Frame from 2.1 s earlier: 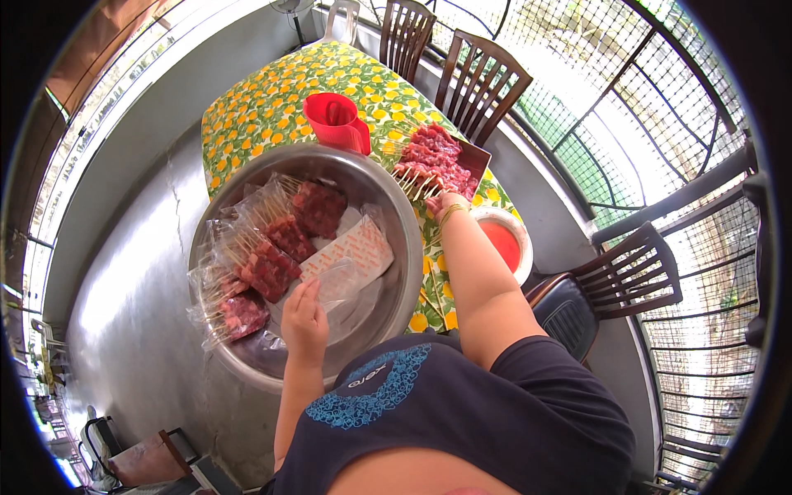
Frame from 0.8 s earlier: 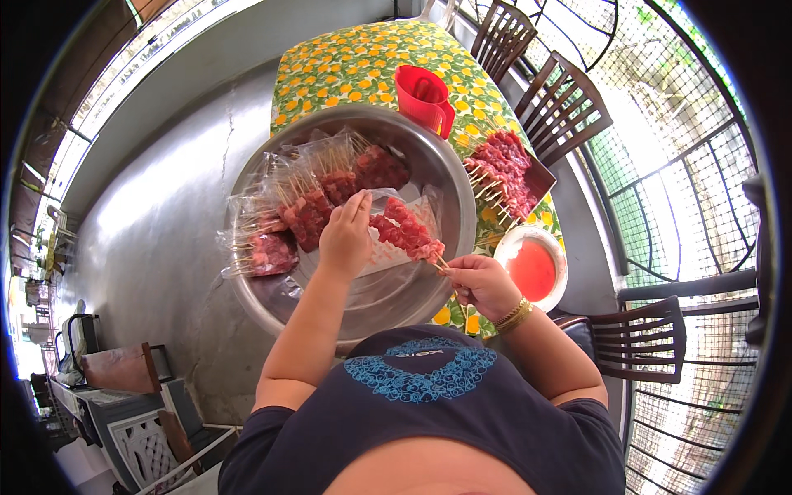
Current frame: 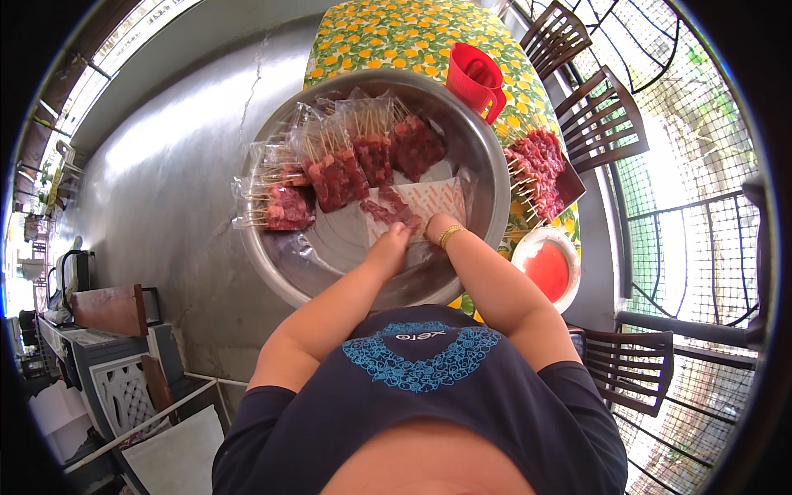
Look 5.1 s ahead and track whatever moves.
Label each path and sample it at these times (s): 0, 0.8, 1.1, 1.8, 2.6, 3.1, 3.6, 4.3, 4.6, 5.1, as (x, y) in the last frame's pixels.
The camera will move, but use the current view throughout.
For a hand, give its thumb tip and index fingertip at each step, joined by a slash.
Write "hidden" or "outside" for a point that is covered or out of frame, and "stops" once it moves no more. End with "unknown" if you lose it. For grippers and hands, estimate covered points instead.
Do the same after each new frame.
large metal basin: (375, 193) (375, 193) (375, 193) (375, 193) (375, 193) (375, 193) (376, 197) (354, 162) (351, 151) (352, 147)
clear plastic bag: (390, 212) (390, 218) (390, 217) (392, 213) (394, 210) (397, 215) (397, 215) (397, 215) (397, 215) (364, 166)
small bunch of meat skewers: (391, 210) (392, 217) (391, 215) (393, 212) (398, 209) (397, 214) (397, 214) (397, 214) (397, 214) (366, 165)
left hand: (401, 245)/(410, 231) (417, 250)/(417, 234) (412, 251)/(411, 236) (396, 231)/(404, 219) (399, 242)/(406, 237) (381, 250)/(384, 230) (292, 287)/(279, 292) (259, 223)/(250, 226) (259, 208)/(241, 217) (363, 197)/(370, 189)
right hand: (430, 235)/(437, 237) (435, 227)/(434, 225) (435, 224)/(434, 221) (418, 230)/(427, 234) (435, 235)/(442, 233) (493, 176)/(493, 175) (470, 243)/(478, 222) (429, 203)/(439, 195) (428, 184)/(436, 179) (368, 321)/(349, 302)

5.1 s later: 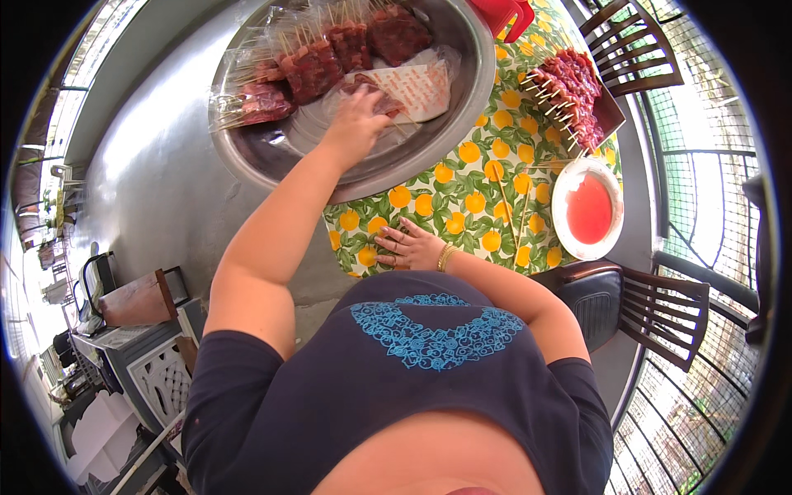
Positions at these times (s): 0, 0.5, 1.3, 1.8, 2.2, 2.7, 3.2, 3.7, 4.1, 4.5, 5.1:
clear plastic bag: (371, 97) (368, 93) (368, 93) (490, 259) (444, 214) stops
small bunch of meat skewers: (374, 95) (369, 90) (374, 98) (503, 259) (453, 216) stops
small bunch of meat skewers: hidden hidden hidden hidden hidden hidden hidden hidden hidden (569, 84) (580, 101)
left hand: (375, 133)/(383, 122) (379, 118)/(387, 107) (330, 84)/(354, 70) (431, 234)/(457, 201) (455, 239)/(462, 221) (452, 250)/(458, 234) (448, 254)/(458, 242) stops
right hand: (398, 270)/(375, 252) (502, 251)/(504, 225) (515, 307)/(500, 314) (536, 229)/(509, 255) (472, 237)/(469, 246) (470, 244)/(480, 240) (543, 150)/(542, 153) (550, 93)/(550, 94) (548, 83)/(548, 83) (552, 93)/(559, 92) (559, 106)/(559, 110)

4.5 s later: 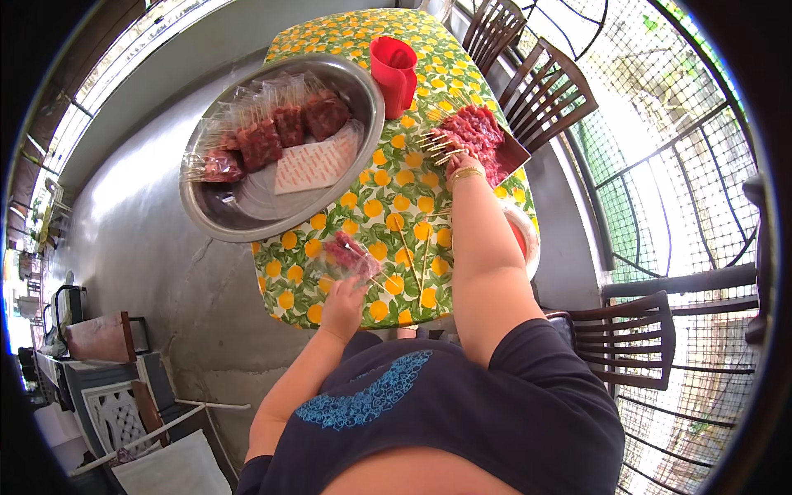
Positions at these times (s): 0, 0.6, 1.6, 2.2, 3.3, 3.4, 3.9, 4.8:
small bunch of meat skewers: (474, 139) (486, 152) (382, 289) (350, 262) hidden hidden hidden hidden
small bunch of meat skewers: hidden hidden hidden hidden hidden hidden (469, 143) (386, 291)
right hand: (459, 151)/(464, 148) (467, 161)/(467, 164) (410, 315)/(410, 316) (384, 289)/(385, 287) (452, 138)/(443, 134) (450, 137)/(442, 132) (465, 155)/(467, 152) (425, 308)/(420, 310)

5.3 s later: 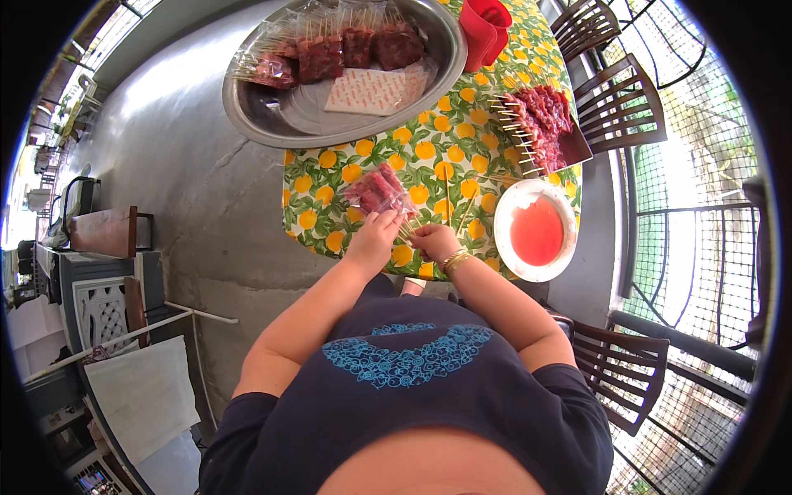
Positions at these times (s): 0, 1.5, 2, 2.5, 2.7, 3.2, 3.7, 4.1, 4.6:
white plate with red liquid: (536, 230) (539, 231) (571, 191) (570, 53) (548, 39) (524, 51) stops
metal tray of meat skewers: (548, 129) (548, 129) (548, 129) (548, 129) (548, 129) (548, 129) (545, 129) (542, 135) (523, 163)
left hand: (390, 234)/(401, 216) (376, 178)/(377, 174) (448, 124)/(460, 108) (493, 152)/(510, 139) (498, 171)/(511, 158) (485, 183)/(494, 170) (396, 222)/(396, 211) (378, 244)/(379, 226) (381, 247)/(390, 240)
right hand: (409, 237)/(411, 240) (533, 278)/(533, 273) (580, 259)/(579, 250) (588, 95)/(584, 92) (566, 72)/(562, 69) (541, 80)/(538, 84) (577, 160)/(574, 155) (573, 174)/(569, 167) (557, 209)/(558, 200)

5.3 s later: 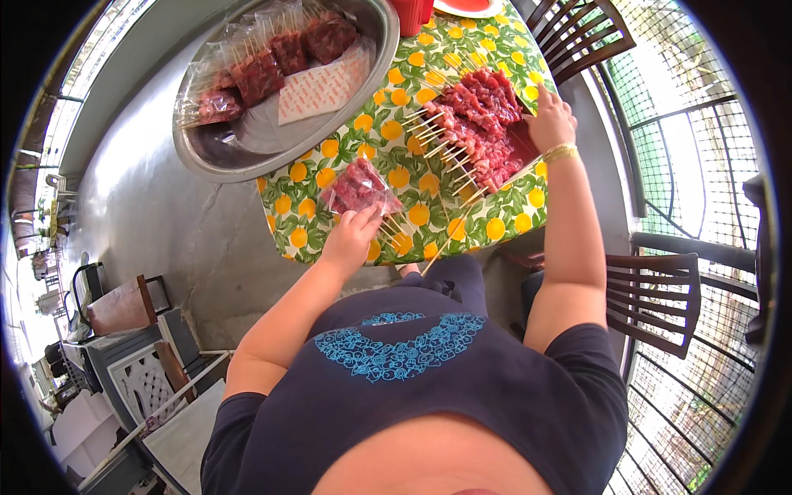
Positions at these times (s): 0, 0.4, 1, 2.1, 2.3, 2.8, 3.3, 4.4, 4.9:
small bunch of meat skewers: hidden hidden hidden hidden hidden hidden (487, 91) (475, 92) (494, 148)
left hand: (369, 235)/(381, 218) (386, 247)/(392, 241) (392, 235)/(397, 234) (373, 235)/(370, 224) (370, 240)/(369, 229) (370, 241)/(373, 228) (379, 232)/(382, 223) (382, 232)/(383, 223) (376, 225)/(370, 218)
right hand: (526, 121)/(531, 98) (398, 237)/(409, 223) (405, 222)/(411, 218) (485, 113)/(489, 122) (461, 69)/(470, 75) (443, 62)/(446, 58) (474, 53)/(475, 52) (477, 42)/(481, 47) (535, 154)/(536, 155)

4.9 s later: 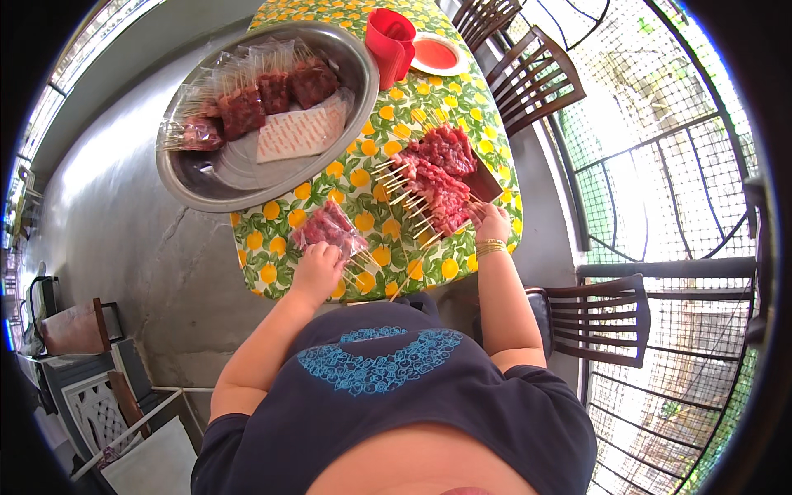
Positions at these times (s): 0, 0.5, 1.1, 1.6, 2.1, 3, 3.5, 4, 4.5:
clear plastic bag: (328, 233) (329, 233) (328, 234) (328, 236) (332, 239) (336, 258) (334, 259) (332, 266) (330, 267)
small bunch of meat skewers: (449, 197) (439, 191) (379, 282) (338, 245) hidden hidden hidden hidden hidden
left hand: (342, 265)/(337, 258) (344, 272)/(336, 266) (335, 267)/(333, 265) (336, 274)/(338, 267) (332, 275)/(328, 266) (310, 259)/(305, 261) (307, 253)/(298, 253) (304, 268)/(297, 264) (298, 280)/(298, 260)
right hand: (486, 201)/(487, 202) (462, 215)/(462, 214) (418, 304)/(415, 308) (353, 278)/(349, 283) (380, 245)/(376, 239) (349, 236)/(357, 231) (364, 237)/(362, 232) (366, 242)/(361, 235) (376, 265)/(372, 262)

